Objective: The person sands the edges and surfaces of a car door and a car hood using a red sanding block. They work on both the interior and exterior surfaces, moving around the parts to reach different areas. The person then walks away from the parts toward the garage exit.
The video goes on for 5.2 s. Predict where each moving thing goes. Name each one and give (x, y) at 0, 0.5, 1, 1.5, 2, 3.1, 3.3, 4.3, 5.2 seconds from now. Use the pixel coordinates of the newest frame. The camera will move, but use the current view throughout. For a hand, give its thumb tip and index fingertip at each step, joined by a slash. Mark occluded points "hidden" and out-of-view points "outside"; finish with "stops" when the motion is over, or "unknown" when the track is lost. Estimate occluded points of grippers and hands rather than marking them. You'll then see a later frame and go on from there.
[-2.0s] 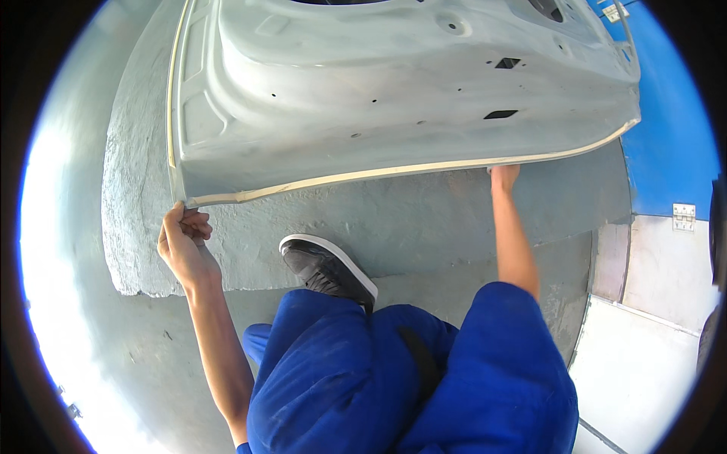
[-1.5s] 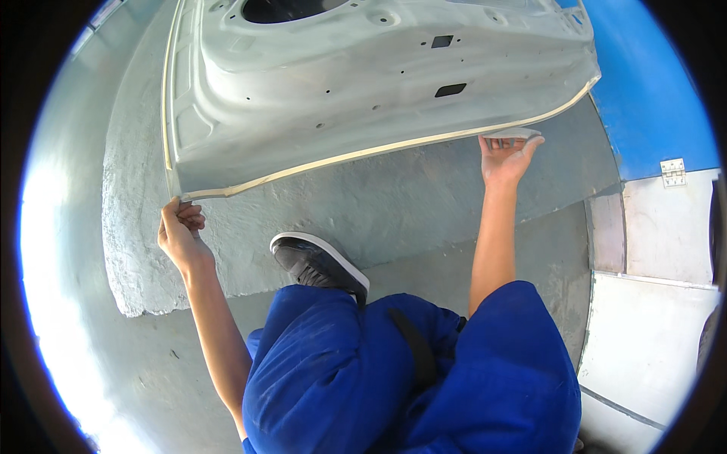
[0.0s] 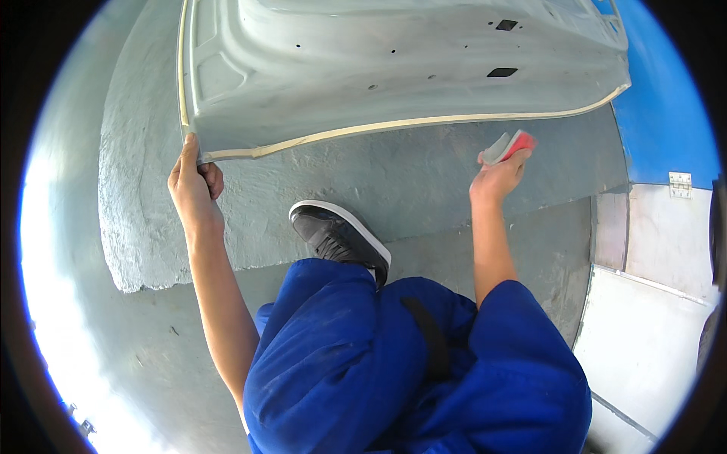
red sanding block: (511, 148) (285, 135) (426, 120) (459, 120) (270, 148) (228, 137) (256, 152) (199, 173) (206, 85)
left hand: (191, 133)/(204, 157) (193, 132)/(202, 164) (189, 135)/(197, 171) (180, 137)/(206, 168) (199, 150)/(237, 141) (195, 148)/(226, 138) (194, 149)/(224, 139) (154, 181)/(213, 135) (226, 248)/(230, 247)
right hand: (524, 142)/(507, 132) (310, 123)/(304, 123) (439, 109)/(421, 108) (474, 111)/(484, 106) (276, 142)/(274, 140) (233, 130)/(227, 129) (246, 143)/(246, 141) (197, 153)/(194, 148) (200, 64)/(216, 54)

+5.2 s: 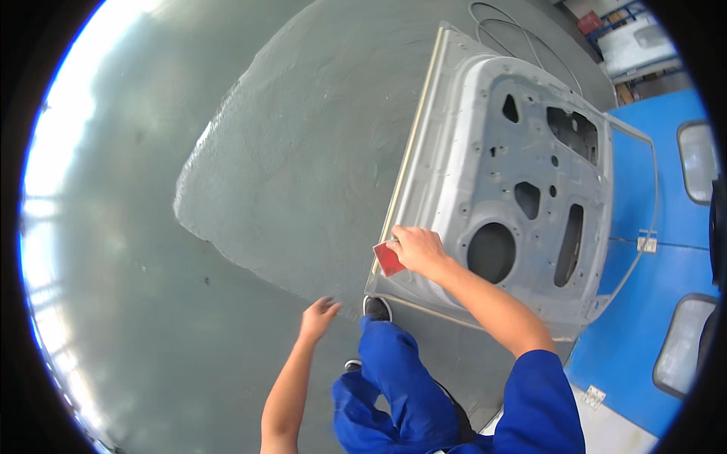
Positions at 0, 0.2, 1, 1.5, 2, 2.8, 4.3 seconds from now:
red sanding block: (390, 258) (459, 242) hidden hidden hidden hidden hidden
left hand: (335, 308)/(328, 301) (248, 376)/(248, 374) (239, 421)/(246, 421) (161, 366)/(173, 367) (94, 348)/(101, 349) (65, 311)/(67, 312) unknown
right hand: (393, 242)/(401, 238) (471, 235)/(476, 235) (165, 209)/(175, 211) (107, 162)/(111, 158) (74, 213)/(76, 214) (46, 207)/(48, 206) unknown

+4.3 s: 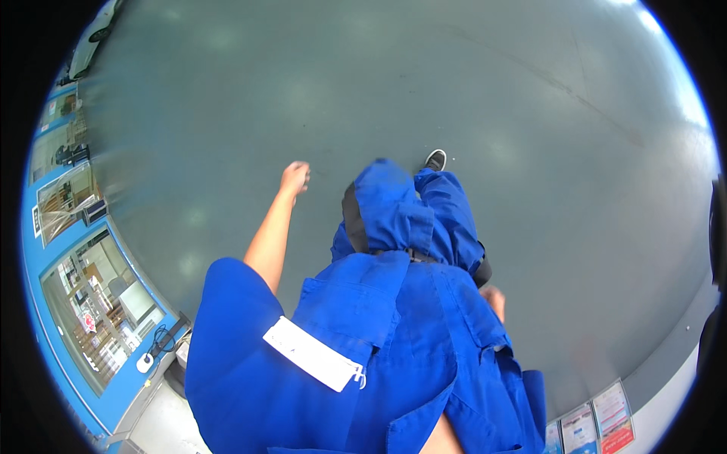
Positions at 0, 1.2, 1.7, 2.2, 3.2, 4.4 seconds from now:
left hand: (310, 165)/(312, 164) outside unknown
right hand: (493, 286)/(491, 287) outside (589, 3)/(586, 9) unknown

